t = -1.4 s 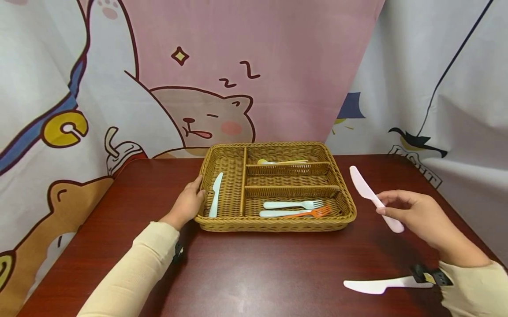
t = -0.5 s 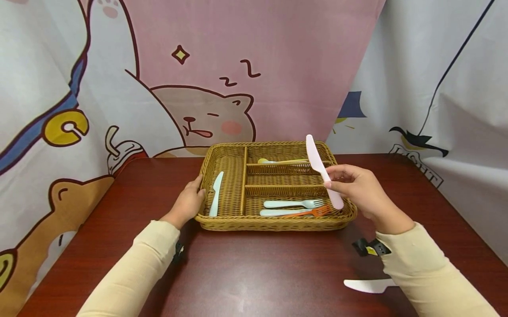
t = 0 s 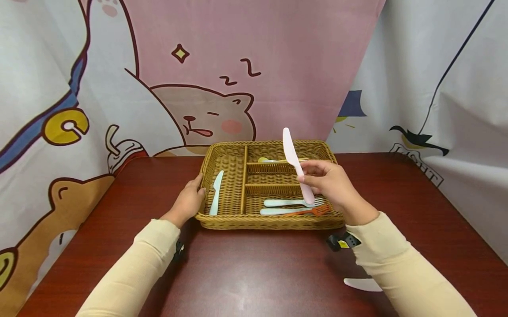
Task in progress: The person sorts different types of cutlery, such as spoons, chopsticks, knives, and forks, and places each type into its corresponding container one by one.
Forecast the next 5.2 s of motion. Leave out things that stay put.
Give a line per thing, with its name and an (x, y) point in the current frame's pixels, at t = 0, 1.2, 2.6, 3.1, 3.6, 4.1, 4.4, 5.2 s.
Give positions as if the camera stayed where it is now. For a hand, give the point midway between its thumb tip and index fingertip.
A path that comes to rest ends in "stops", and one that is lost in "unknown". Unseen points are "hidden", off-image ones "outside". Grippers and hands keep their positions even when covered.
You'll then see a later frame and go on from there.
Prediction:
pink plastic knife: (298, 166) (250, 166) (219, 177) (217, 179) (214, 185) (213, 187) (213, 189) (213, 193)
right hand: (303, 172) (253, 168) (222, 178) (221, 180) (218, 187) stops

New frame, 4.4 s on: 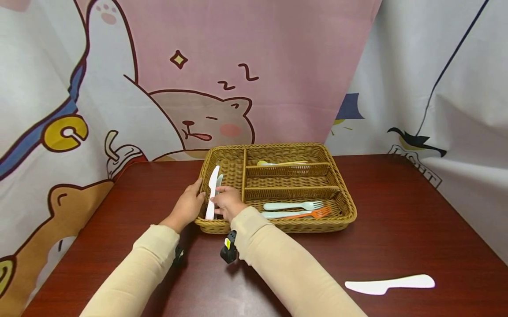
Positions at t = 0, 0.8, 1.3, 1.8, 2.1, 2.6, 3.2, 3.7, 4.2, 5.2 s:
right hand: (217, 195) (216, 193) (220, 183) (227, 169) (237, 160) (265, 164) (301, 189) (329, 204) (351, 221) (388, 265)

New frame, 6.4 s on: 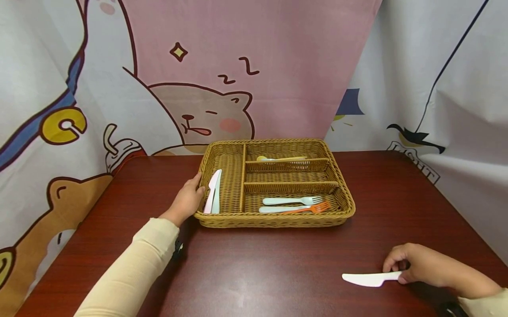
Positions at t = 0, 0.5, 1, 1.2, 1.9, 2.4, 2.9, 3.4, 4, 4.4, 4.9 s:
white plastic knife: (386, 277) (385, 277) (382, 270) (375, 259) (347, 228) (325, 206) (306, 187) (287, 173) (264, 168) (252, 165) (230, 168)
right hand: (399, 280) (400, 282) (396, 276) (389, 265) (356, 236) (333, 214) (313, 195) (293, 182) (268, 175) (255, 171) (233, 173)

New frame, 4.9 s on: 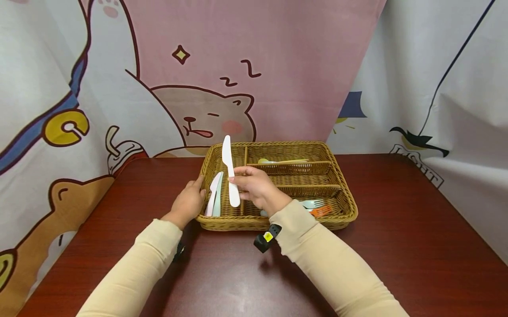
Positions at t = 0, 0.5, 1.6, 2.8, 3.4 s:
white plastic knife: (231, 171) (219, 175) (214, 183) (215, 190) hidden
right hand: (234, 176) (221, 179) (218, 186) (216, 195) unknown

